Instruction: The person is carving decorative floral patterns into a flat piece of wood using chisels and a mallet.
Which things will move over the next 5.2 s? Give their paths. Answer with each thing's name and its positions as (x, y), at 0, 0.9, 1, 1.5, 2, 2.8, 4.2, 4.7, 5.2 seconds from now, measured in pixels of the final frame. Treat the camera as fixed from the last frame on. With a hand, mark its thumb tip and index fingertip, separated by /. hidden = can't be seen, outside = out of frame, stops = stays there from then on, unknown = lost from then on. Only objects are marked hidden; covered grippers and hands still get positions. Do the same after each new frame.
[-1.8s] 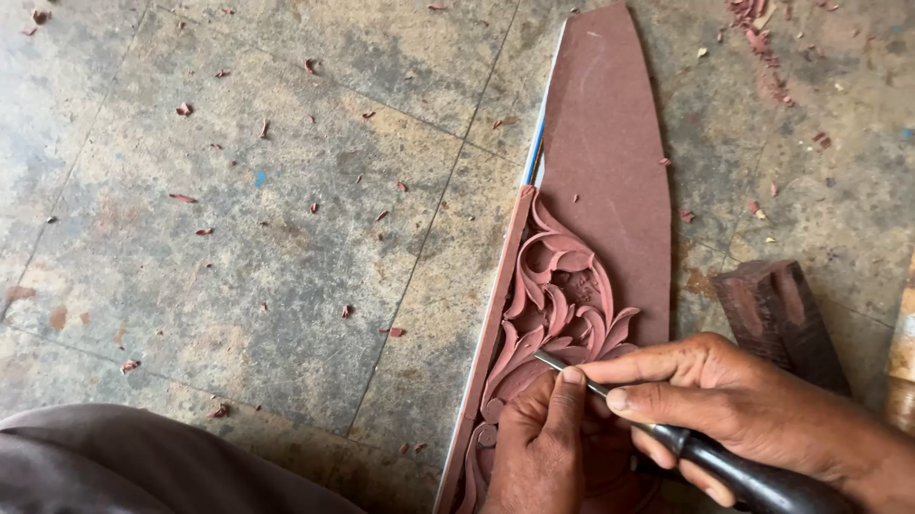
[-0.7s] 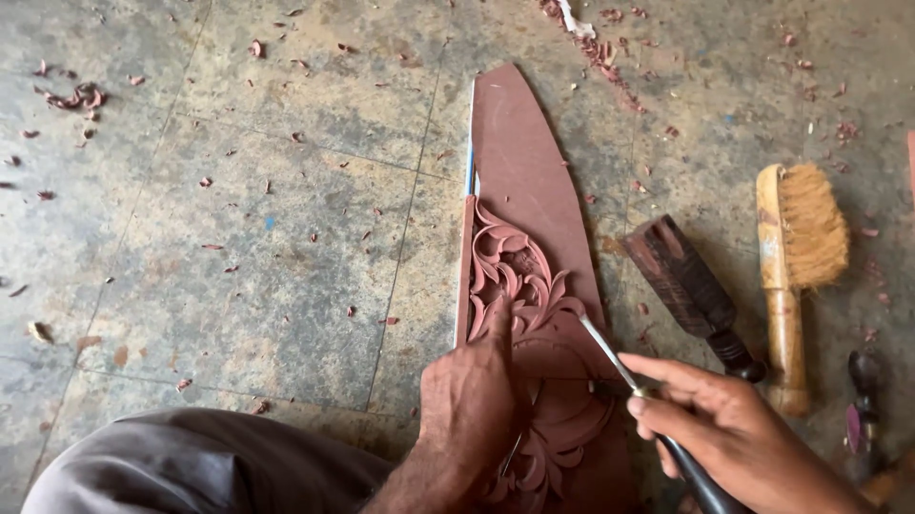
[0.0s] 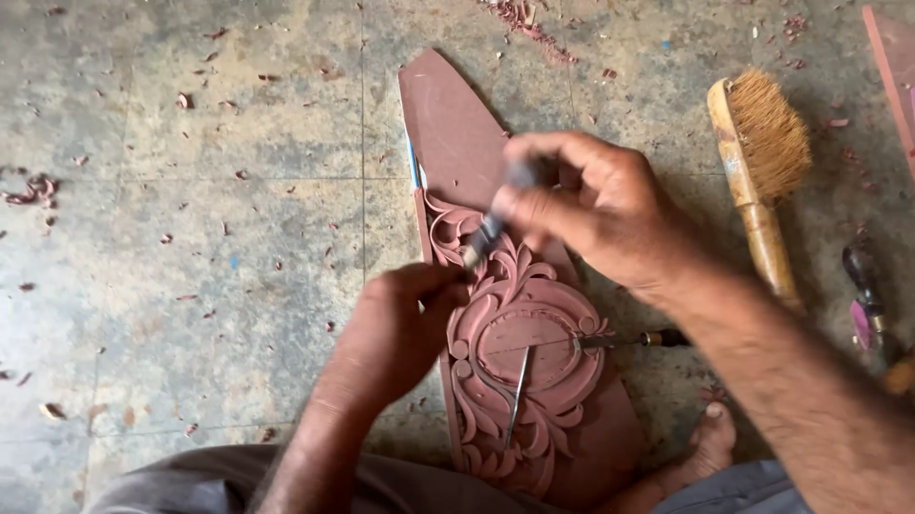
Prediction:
dark-handled carving chisel with brass ferrule: (493, 226) (419, 221) (425, 222) (427, 222) (441, 253) (608, 243) (616, 320) (619, 323) (608, 318)
left hand: (463, 293)/(466, 285) (455, 267)/(439, 245) (460, 268)/(444, 247) (464, 274)/(449, 255) (457, 275)/(441, 259) (481, 297)/(416, 251) (524, 294)/(554, 311) (539, 296)/(571, 314) (521, 294)/(552, 310)
right hand: (514, 203)/(502, 167) (491, 167)/(473, 154) (462, 131)/(449, 125) (295, 119)/(364, 134) (310, 211)/(387, 214) (622, 274)/(608, 244) (640, 333)/(622, 305) (636, 353)/(629, 321) (616, 338)/(608, 306)

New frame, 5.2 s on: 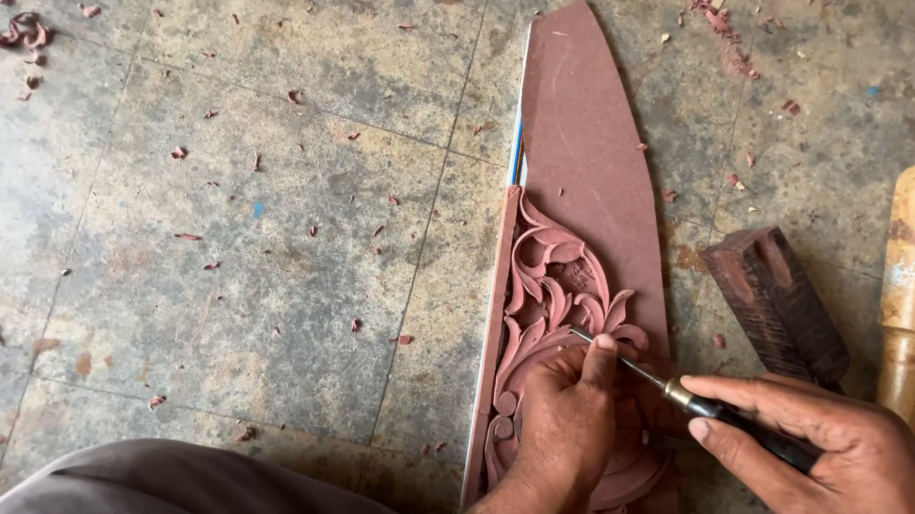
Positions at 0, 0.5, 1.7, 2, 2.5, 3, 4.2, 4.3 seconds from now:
dark-handled carving chisel with brass ferrule: (701, 405) (700, 400) (696, 381) (701, 381) (700, 375) (703, 376) (689, 367) (689, 368)
right hand: (695, 426)/(694, 384) (712, 433)/(701, 390) (708, 405)/(693, 366) (708, 406)/(700, 372) (714, 400)/(700, 369) (711, 398)/(700, 366) (695, 393)/(668, 357) (685, 398)/(673, 369)

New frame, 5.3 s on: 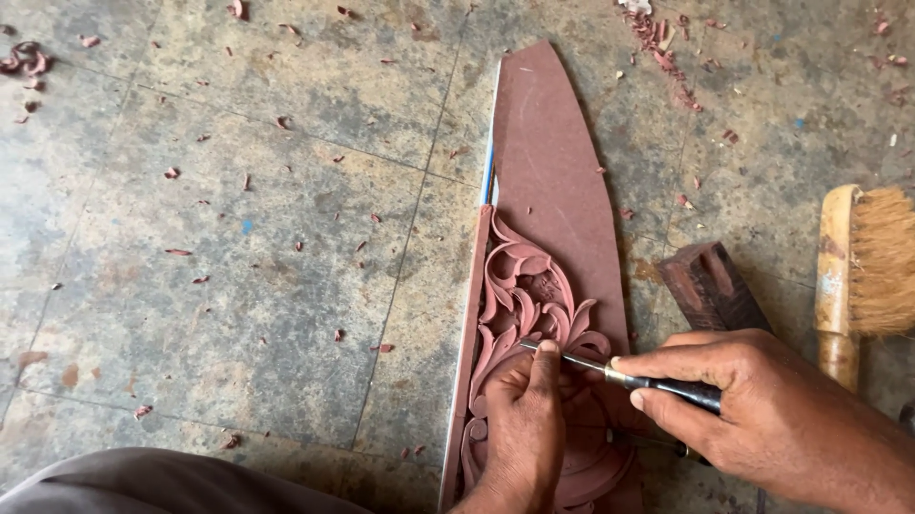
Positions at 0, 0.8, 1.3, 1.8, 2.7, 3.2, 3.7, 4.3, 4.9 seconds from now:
dark-handled carving chisel with brass ferrule: (635, 380) (605, 380) (666, 323) (658, 380) (615, 363) (592, 364) (580, 361) (603, 352) (693, 352)
left hand: (547, 340)/(584, 373) (528, 340)/(569, 368) (550, 388)/(561, 375) (484, 327)/(490, 314) (427, 260)/(441, 244) (433, 269)/(443, 255) (440, 270)/(450, 263) (443, 280)/(456, 272) (501, 351)/(507, 316)
right hand: (637, 412)/(614, 374) (618, 410)/(586, 371) (676, 356)/(668, 310) (634, 391)/(638, 367) (555, 341)/(564, 334) (539, 346)/(552, 332) (533, 347)/(543, 332) (546, 343)/(553, 342) (614, 361)/(616, 361)

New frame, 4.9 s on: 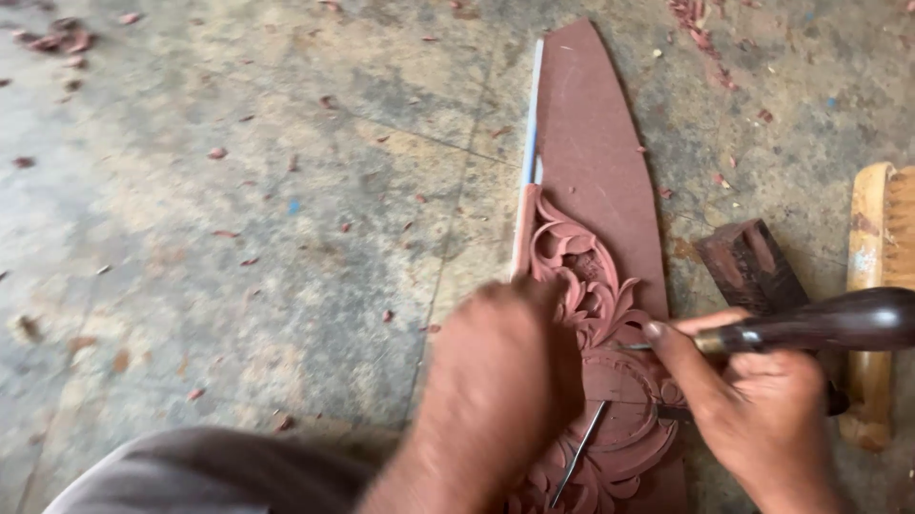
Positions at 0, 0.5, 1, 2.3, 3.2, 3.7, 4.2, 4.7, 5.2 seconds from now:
dark-handled carving chisel with brass ferrule: (751, 336) (801, 407) (706, 385) (578, 196) (588, 203) (585, 207) (692, 324) (716, 413) (673, 401)
right hand: (666, 344)/(667, 343) (813, 408)/(831, 407) (633, 417)/(653, 406) (577, 95)/(587, 70) (568, 136)/(561, 103) (569, 153)/(571, 99) (724, 366)/(712, 343) (732, 469)/(723, 413) (687, 439)/(675, 387)

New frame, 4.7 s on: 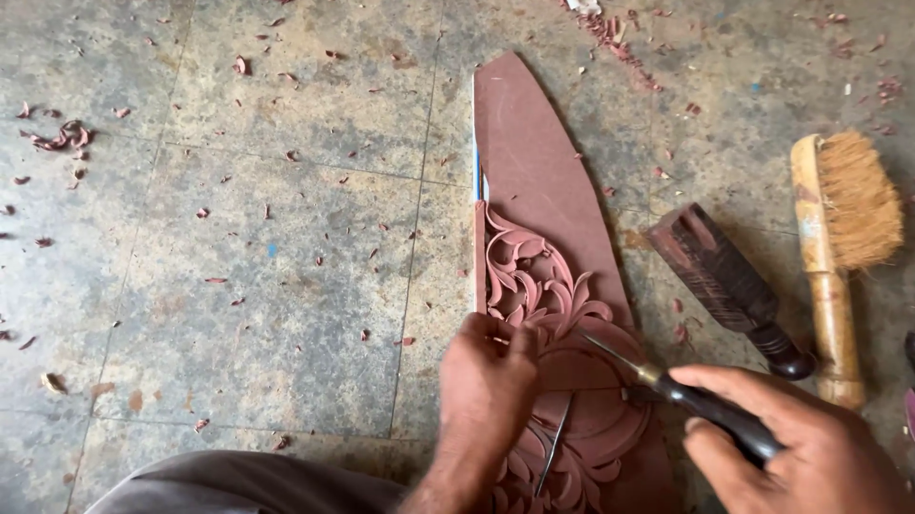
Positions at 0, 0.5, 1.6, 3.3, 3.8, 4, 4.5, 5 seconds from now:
dark-handled carving chisel with brass ferrule: (675, 390) (625, 384) (630, 360) (724, 386) (707, 387) (699, 388) (672, 389) (665, 415)
left hand: (534, 328)/(523, 342) (565, 332)/(581, 355) (565, 326)/(590, 347) (555, 427)/(543, 416) unknown
right hand: (697, 441)/(684, 390) (643, 417)/(630, 372) (647, 385)/(635, 354) (765, 415)/(761, 375) unknown

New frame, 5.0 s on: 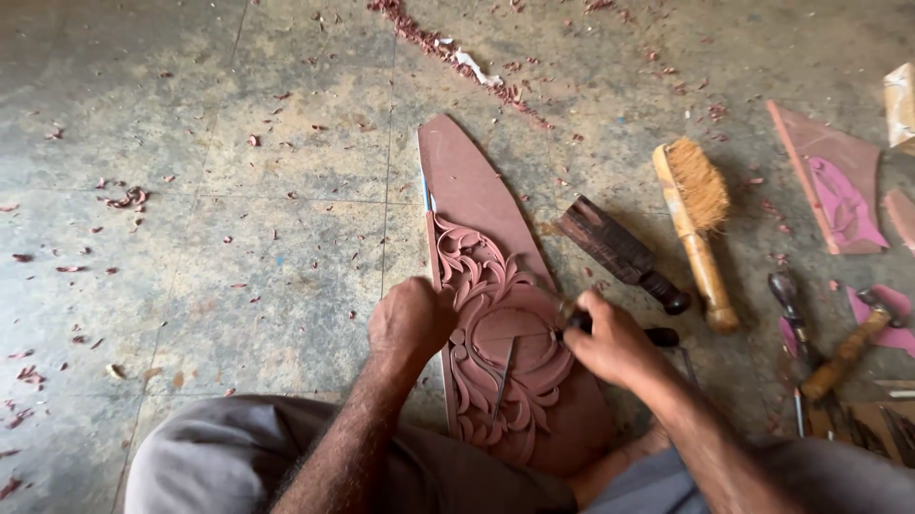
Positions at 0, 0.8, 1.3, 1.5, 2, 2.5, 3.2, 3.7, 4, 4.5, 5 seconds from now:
dark-handled carving chisel with brass ferrule: (575, 317) (577, 316) (572, 292) (568, 268) (550, 206) (551, 208) (548, 203) (546, 208) (547, 209) (541, 212) (540, 219)
left hand: (450, 290)/(432, 311) (475, 365)/(459, 381) (453, 316)/(439, 322) (492, 243)/(506, 238) (505, 249)/(532, 242) (505, 255)/(528, 251) (507, 255)/(528, 246) (514, 258)/(528, 252) (516, 256)/(529, 251) (513, 263)/(523, 260) (514, 267)/(524, 266)
right hand: (568, 331)/(572, 314) (571, 333)/(585, 307) (571, 313)/(587, 292) (563, 287)/(563, 269) (551, 178)/(563, 172) (560, 159)/(573, 172) (603, 65)/(584, 106) (529, 115)/(536, 167) unknown

